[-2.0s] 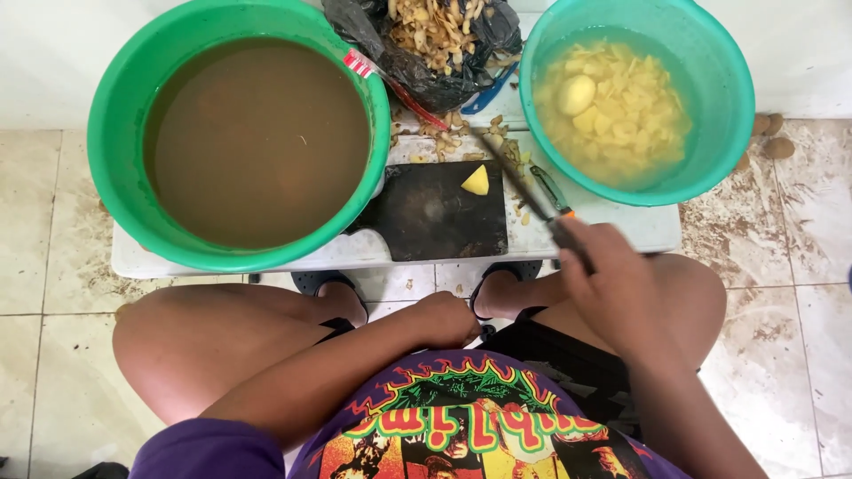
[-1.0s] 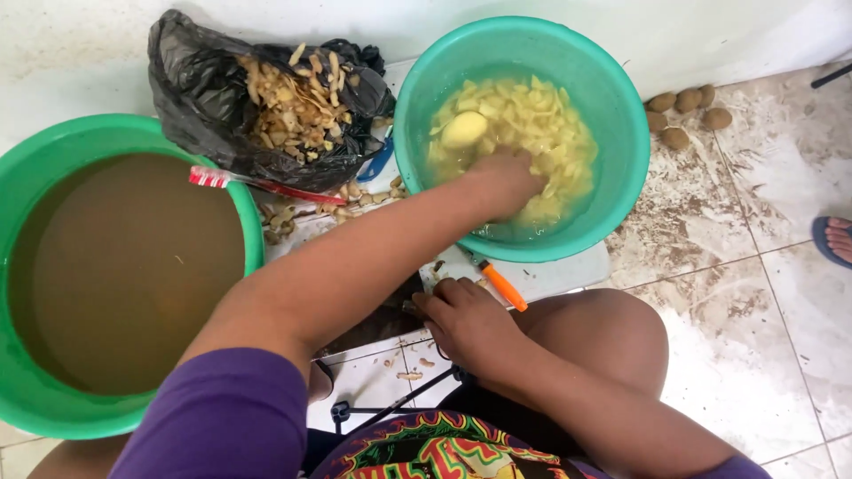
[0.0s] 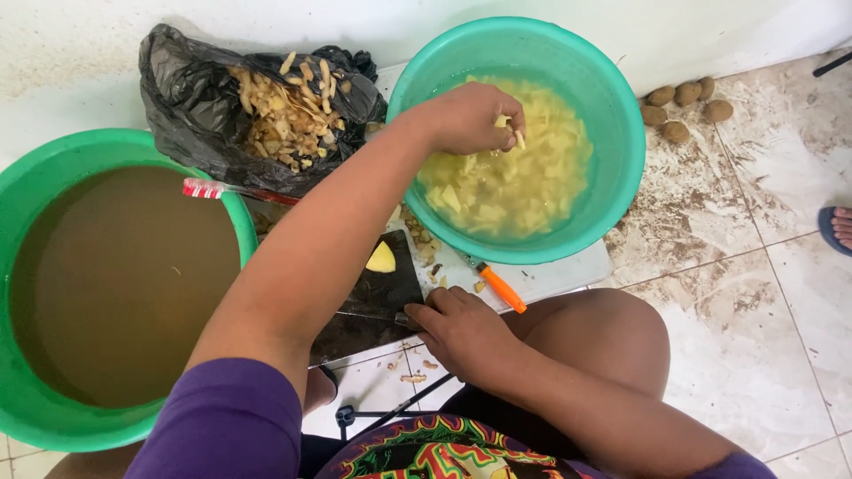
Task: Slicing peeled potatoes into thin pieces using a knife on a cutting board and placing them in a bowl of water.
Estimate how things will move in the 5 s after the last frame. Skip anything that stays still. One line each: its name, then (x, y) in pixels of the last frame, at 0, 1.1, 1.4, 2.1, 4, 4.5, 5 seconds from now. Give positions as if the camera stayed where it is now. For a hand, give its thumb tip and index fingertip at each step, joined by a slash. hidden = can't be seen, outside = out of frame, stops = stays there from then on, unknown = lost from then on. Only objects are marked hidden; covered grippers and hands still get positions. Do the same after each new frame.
large knife with dark handle: (397, 318) (396, 318) (396, 315) (404, 325) (370, 250) (353, 186) (326, 197)
whole peeled potato: hidden hidden (483, 143) hidden (406, 125) stops
peeled potato wedge: (381, 258) (381, 258) (381, 258) (381, 258) (381, 258) (379, 236) (370, 241)
left hand: (508, 144)/(514, 143) (488, 184)/(509, 129) (505, 110)/(502, 105) (541, 200)/(575, 146) unknown
right hand: (425, 334)/(410, 307) (425, 335)/(411, 310) (428, 335)/(411, 306) (425, 340)/(403, 309) (412, 287)/(408, 256) (359, 253)/(384, 210) (349, 259)/(360, 211)

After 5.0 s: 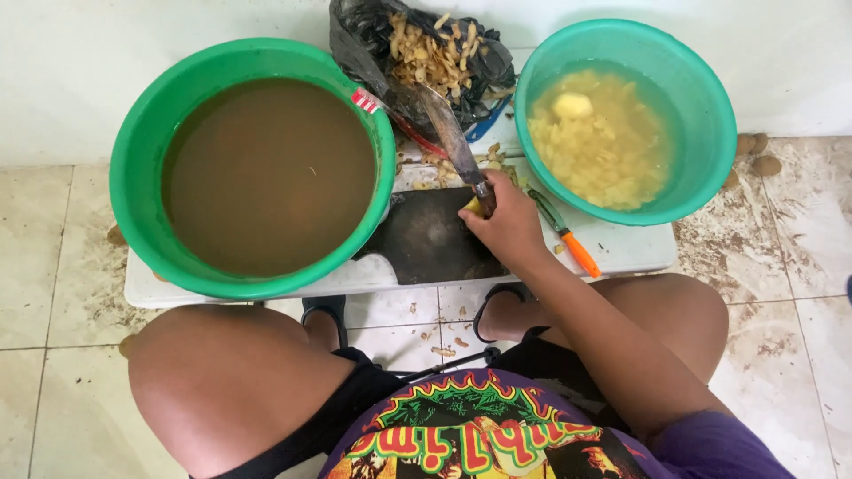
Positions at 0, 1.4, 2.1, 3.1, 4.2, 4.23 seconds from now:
large knife with dark handle: (459, 153) (489, 180) (465, 229) (465, 235) stops
peeled potato wedge: (474, 206) (458, 225) (440, 223) (443, 227) (428, 225) (430, 225)
left hand: (213, 428)/(203, 442) (448, 232)/(461, 226) (440, 237)/(433, 221) (441, 242)/(428, 198) (424, 235)/(426, 221) (426, 235)/(428, 224)
right hand: (463, 214)/(484, 174) (500, 238)/(502, 219) (488, 271)/(496, 248) (503, 290)/(505, 255) (486, 277)/(492, 261) (486, 277)/(492, 260)

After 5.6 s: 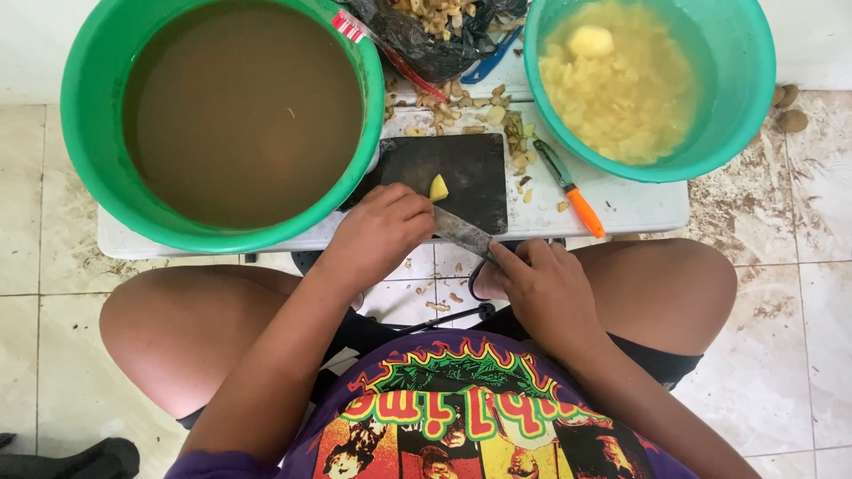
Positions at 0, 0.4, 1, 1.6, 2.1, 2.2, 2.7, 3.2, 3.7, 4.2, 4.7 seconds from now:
large knife with dark handle: (469, 236) (467, 244) (468, 212) (465, 222) stops
small peeled potato piece: hidden (417, 217) (441, 194) stops
left hand: (437, 229)/(434, 224) (421, 215)/(417, 211) (431, 202)/(434, 192) stops
right hand: (500, 275)/(493, 244) (490, 286)/(489, 251) (489, 279)/(495, 241) (489, 280)/(491, 245) (499, 284)/(499, 251) stops

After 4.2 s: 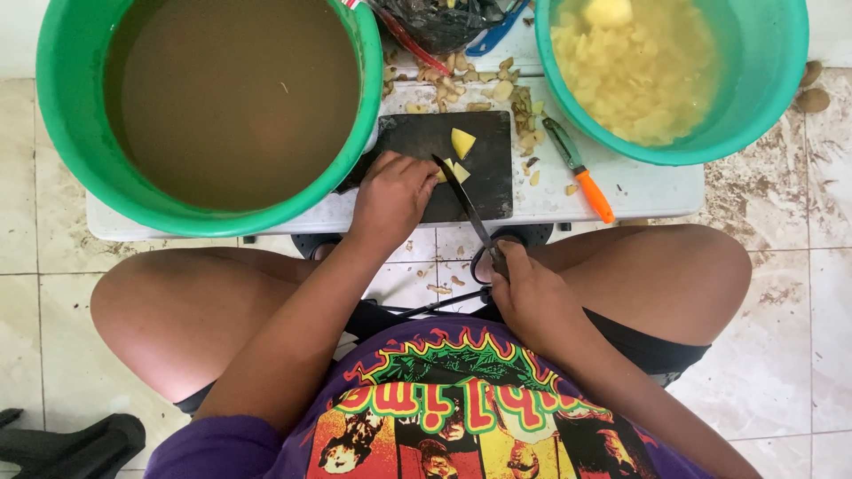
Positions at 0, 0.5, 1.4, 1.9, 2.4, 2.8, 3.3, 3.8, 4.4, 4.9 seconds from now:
left hand: (433, 178)/(437, 170) (432, 179)/(436, 173) (433, 178)/(435, 172) (433, 178)/(436, 172) (434, 179)/(434, 164) (435, 183)/(442, 157) (443, 195)/(445, 170) (448, 201)/(449, 172) (455, 203)/(448, 158) (466, 221)/(462, 177)

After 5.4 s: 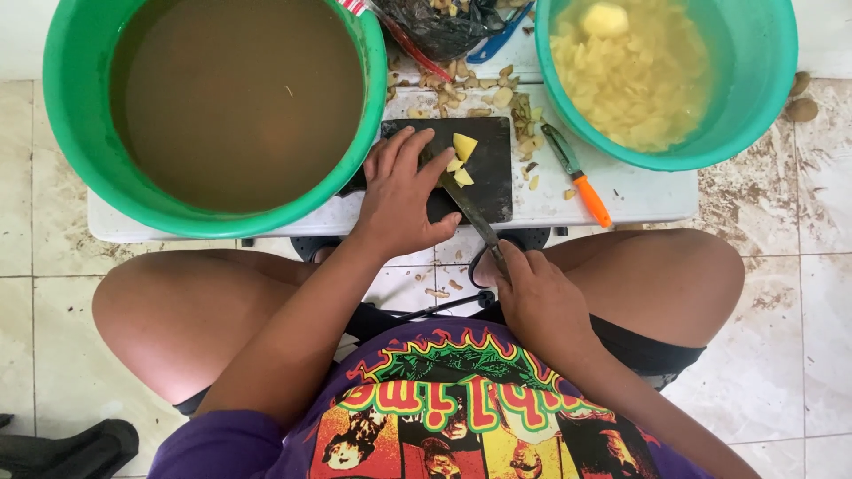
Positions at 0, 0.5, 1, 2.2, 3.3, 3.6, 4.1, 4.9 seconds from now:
left hand: (457, 214)/(448, 156) (429, 183)/(427, 180) (425, 178)/(426, 184) (427, 178)/(431, 167) (424, 181)/(425, 174) (422, 179)/(425, 176) (423, 176)/(426, 175) (420, 179)/(420, 180)

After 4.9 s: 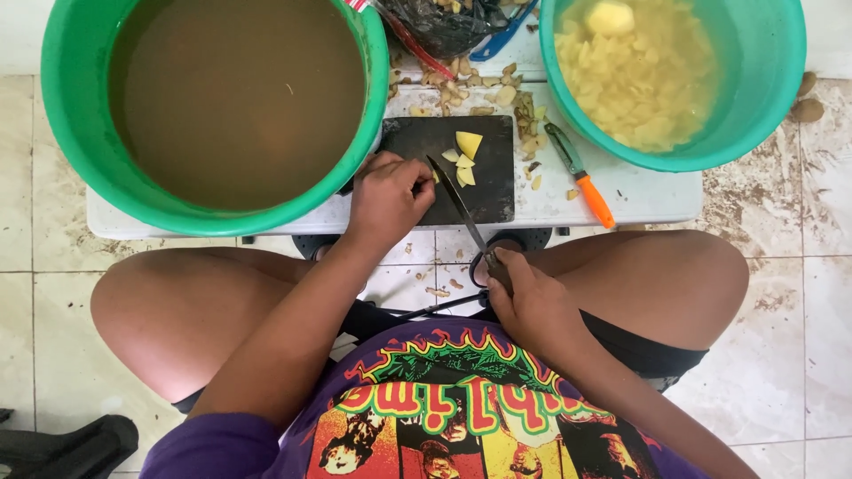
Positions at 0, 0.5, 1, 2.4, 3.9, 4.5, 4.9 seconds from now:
large knife with dark handle: (469, 222) (464, 224) (473, 219) (466, 220) (496, 217) (521, 206) (517, 206)
left hand: (423, 178)/(423, 179) (424, 177)/(425, 179) (427, 182)/(426, 178) (432, 192)/(432, 180) (449, 188)/(456, 181) (430, 186)/(433, 171) (429, 188)/(435, 175)
right hand: (494, 281)/(499, 251) (490, 283)/(495, 256) (497, 280)/(504, 256) (491, 278)/(497, 253) (529, 280)/(532, 244) (552, 259)/(560, 228) (549, 255)/(555, 228)

